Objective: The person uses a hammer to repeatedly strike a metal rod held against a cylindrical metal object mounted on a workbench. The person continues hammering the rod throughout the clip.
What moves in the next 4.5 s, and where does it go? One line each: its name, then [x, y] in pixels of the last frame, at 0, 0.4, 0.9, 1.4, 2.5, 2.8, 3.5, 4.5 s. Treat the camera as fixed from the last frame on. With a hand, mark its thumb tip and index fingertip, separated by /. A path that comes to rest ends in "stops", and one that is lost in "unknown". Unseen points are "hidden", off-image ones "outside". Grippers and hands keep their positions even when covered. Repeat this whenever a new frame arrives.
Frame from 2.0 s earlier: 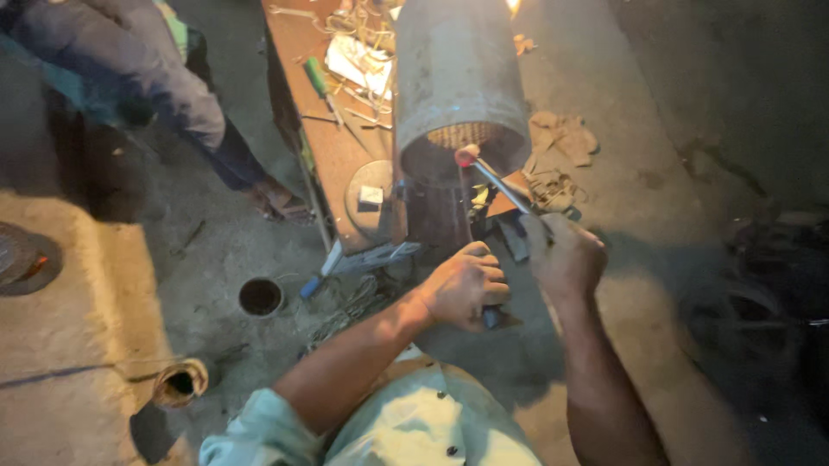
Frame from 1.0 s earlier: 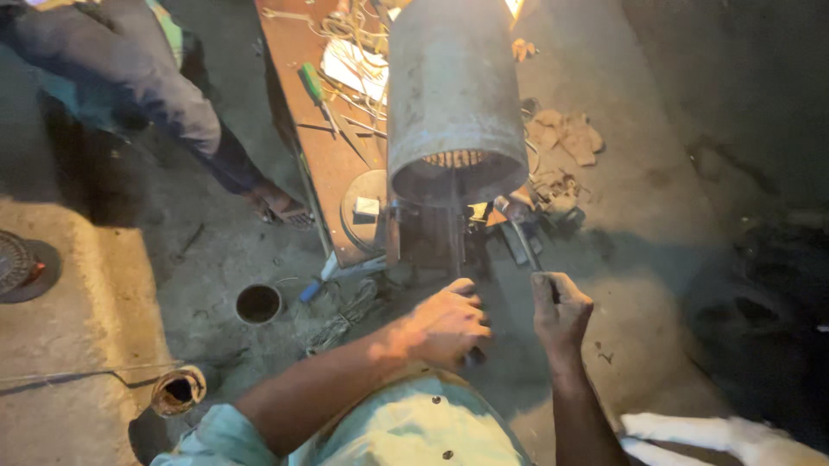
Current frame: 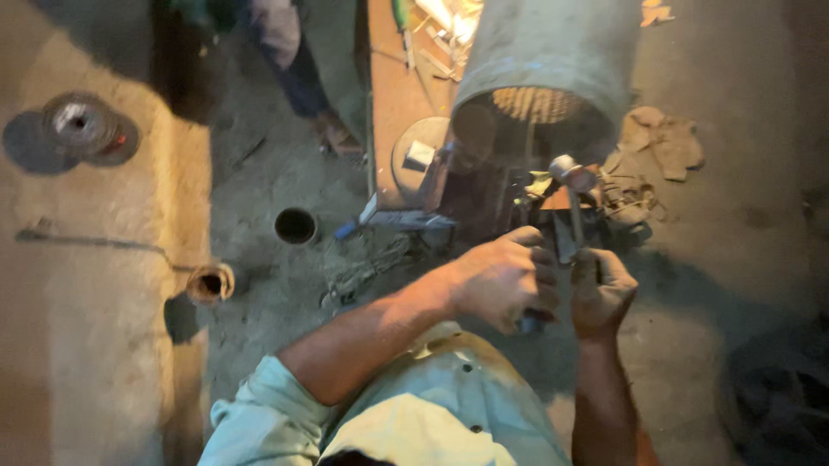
small hammer with red tip: [576, 220] [574, 254] [590, 236] [603, 203] [608, 226] [620, 212] [618, 208] [603, 182]
flat metal rod with dark handle: [528, 214] [506, 290] [518, 200] [532, 196] [553, 207] [547, 205] stops
left hand: [528, 327]/[543, 313] [488, 426]/[511, 405] [504, 312]/[515, 295] [529, 306]/[527, 284] [558, 316]/[573, 294] [550, 316]/[568, 298] [551, 314]/[560, 292] [544, 308]/[564, 292]
right hand: [582, 250]/[575, 260] [575, 293]/[565, 298] [593, 278]/[590, 287] [598, 231]/[594, 240] [611, 241]/[615, 245] [620, 235]/[627, 248] [625, 230]/[641, 250] [627, 231]/[644, 248]

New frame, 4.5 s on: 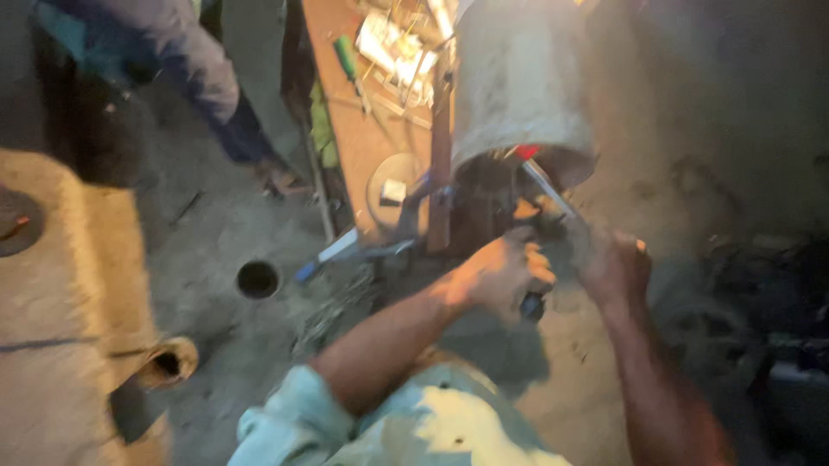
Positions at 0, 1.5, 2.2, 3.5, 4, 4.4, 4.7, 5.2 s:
small hammer with red tip: [549, 190] [573, 246] [572, 255] [577, 243] [556, 216] [548, 217] [541, 209] [526, 203]
flat metal rod with dark handle: [509, 220] [505, 229] [499, 187] [504, 243] [503, 225] [507, 225] [500, 225] [508, 225]
left hand: [529, 311]/[543, 293] [546, 333]/[525, 313] [548, 276]/[525, 254] [506, 359]/[516, 339] [504, 323]/[515, 309] [510, 325]/[529, 308] [510, 325]/[510, 307] [524, 324]/[538, 303]
right hand: [577, 229]/[593, 241] [583, 272]/[581, 283] [589, 280]/[579, 293] [576, 270]/[561, 281] [561, 245]/[548, 262] [555, 241]/[548, 253] [551, 233]/[550, 241] [547, 241]/[556, 259]

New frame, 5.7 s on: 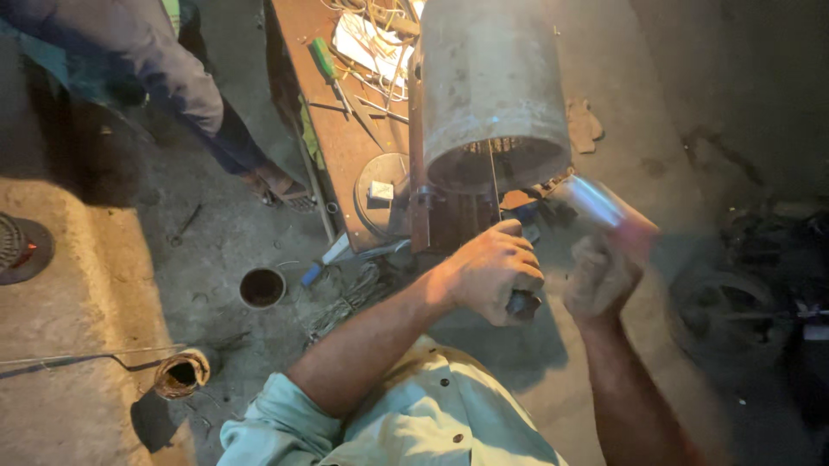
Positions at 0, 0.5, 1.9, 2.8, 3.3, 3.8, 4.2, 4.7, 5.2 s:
small hammer with red tip: [601, 239] [540, 216] [602, 236] [513, 200] [569, 211] [587, 231] [592, 232] [597, 239] [597, 241]
flat metal rod with dark handle: [499, 214] [496, 215] [489, 219] [491, 214] [490, 187] [498, 168] [487, 220] [479, 213] [537, 296]
left hand: [523, 314]/[523, 294] [514, 314]/[522, 293] [508, 316]/[517, 295] [517, 303]/[506, 288] [524, 281]/[513, 263] [543, 241]/[523, 231] [497, 307]/[507, 295] [501, 298]/[494, 286] [541, 400]/[550, 390]
right hand: [595, 237]/[582, 247] [548, 242]/[552, 247] [554, 247]/[563, 256] [538, 235]/[552, 248] [570, 255]/[571, 268] [571, 261]/[578, 277] [590, 268]/[575, 289] [594, 277]/[570, 291] [594, 275]/[573, 294]

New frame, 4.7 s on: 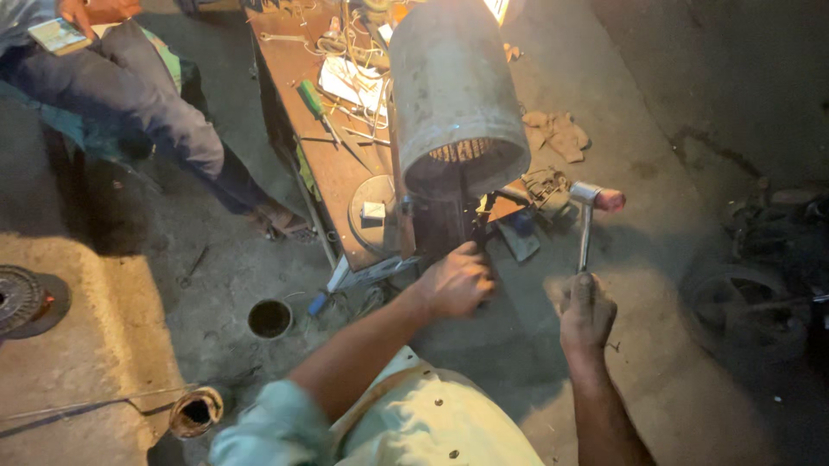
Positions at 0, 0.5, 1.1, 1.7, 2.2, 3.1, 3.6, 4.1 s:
small hammer with red tip: [586, 237] [586, 239] [532, 225] [521, 211] [510, 207] [567, 211] [578, 206] [570, 254]
flat metal rod with dark handle: [468, 223] [527, 292] [476, 223] [479, 222] [482, 225] [483, 223] [476, 221] [470, 223]
left hand: [499, 302]/[490, 291] [543, 394]/[550, 382] [501, 320]/[497, 302] [517, 313]/[507, 297] [520, 315]/[518, 299] [523, 306]/[513, 293] [525, 308]/[512, 294] [511, 310]/[500, 297]
right hand: [587, 273]/[567, 290] [588, 271]/[571, 294] [544, 260]/[540, 275] [523, 244]/[530, 249] [534, 247]/[533, 245] [583, 245]/[571, 257] [593, 255]/[581, 273] [584, 294]/[570, 308]

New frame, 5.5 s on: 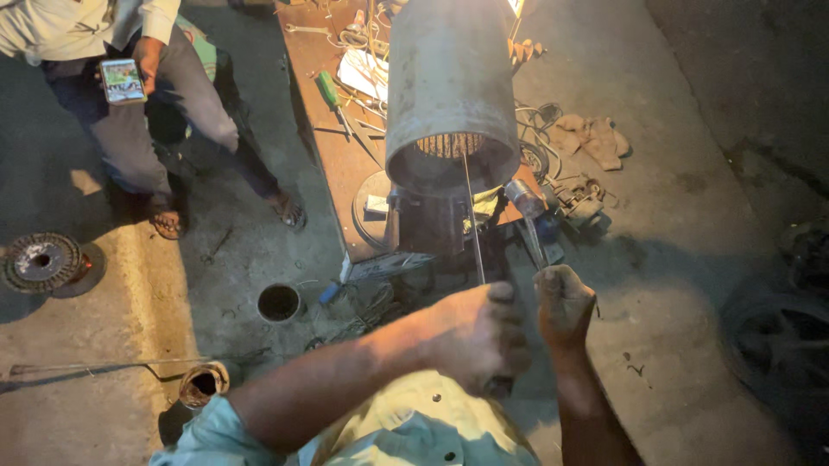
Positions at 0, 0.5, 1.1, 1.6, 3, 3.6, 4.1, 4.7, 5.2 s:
small hammer with red tip: [534, 238] [523, 226] [536, 224] [537, 222] [509, 225] [555, 227] [556, 236] [559, 245] [553, 230]
flat metal rod with dark handle: [478, 256] [474, 236] [473, 222] [475, 226] [473, 233] [460, 216] [461, 204] [458, 199] [464, 216]
left hand: [493, 385]/[500, 359] [482, 338]/[484, 323] [483, 314]/[492, 298] [487, 321]/[498, 303] [487, 321]/[493, 306] [493, 303]/[486, 287] [491, 297]/[478, 283] [497, 285]/[485, 273] [487, 326]/[485, 304]
right hand: [550, 269]/[539, 281] [538, 254]/[528, 268] [544, 252]/[530, 272] [535, 254]/[534, 271] [531, 261]/[539, 263] [558, 271]/[551, 289] [566, 279]/[555, 291] [564, 291]/[549, 302] [562, 272]/[553, 287]

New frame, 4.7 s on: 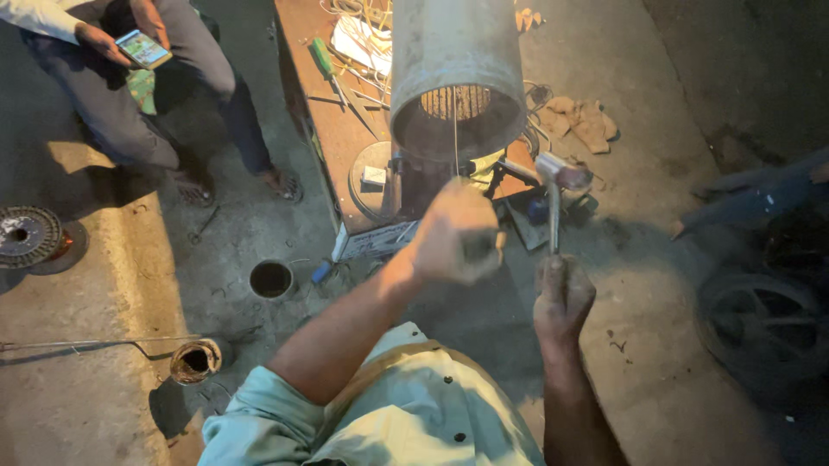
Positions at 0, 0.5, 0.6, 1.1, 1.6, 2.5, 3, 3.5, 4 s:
small hammer with red tip: [554, 216] [549, 203] [550, 194] [540, 178] [536, 176] [520, 179] [572, 179] [500, 167] [553, 190]
flat metal rod with dark handle: [457, 168] [462, 186] [465, 179] [483, 169] [476, 170] [474, 171] [477, 175] [470, 184] [471, 192]
left hand: [494, 254]/[483, 242] [484, 294]/[483, 273] [483, 278]/[482, 253] [492, 265]/[508, 244] [490, 263]/[492, 246] [516, 260]/[514, 237] [509, 261]/[511, 238] [503, 267]/[504, 249] [495, 298]/[502, 278]
right hand: [559, 261]/[543, 273] [557, 243]/[547, 259] [558, 235]/[550, 251] [549, 219]/[541, 235] [548, 218]/[537, 238] [529, 210]/[527, 221] [566, 212]/[548, 235] [522, 206]/[531, 228] [557, 226]/[548, 250]

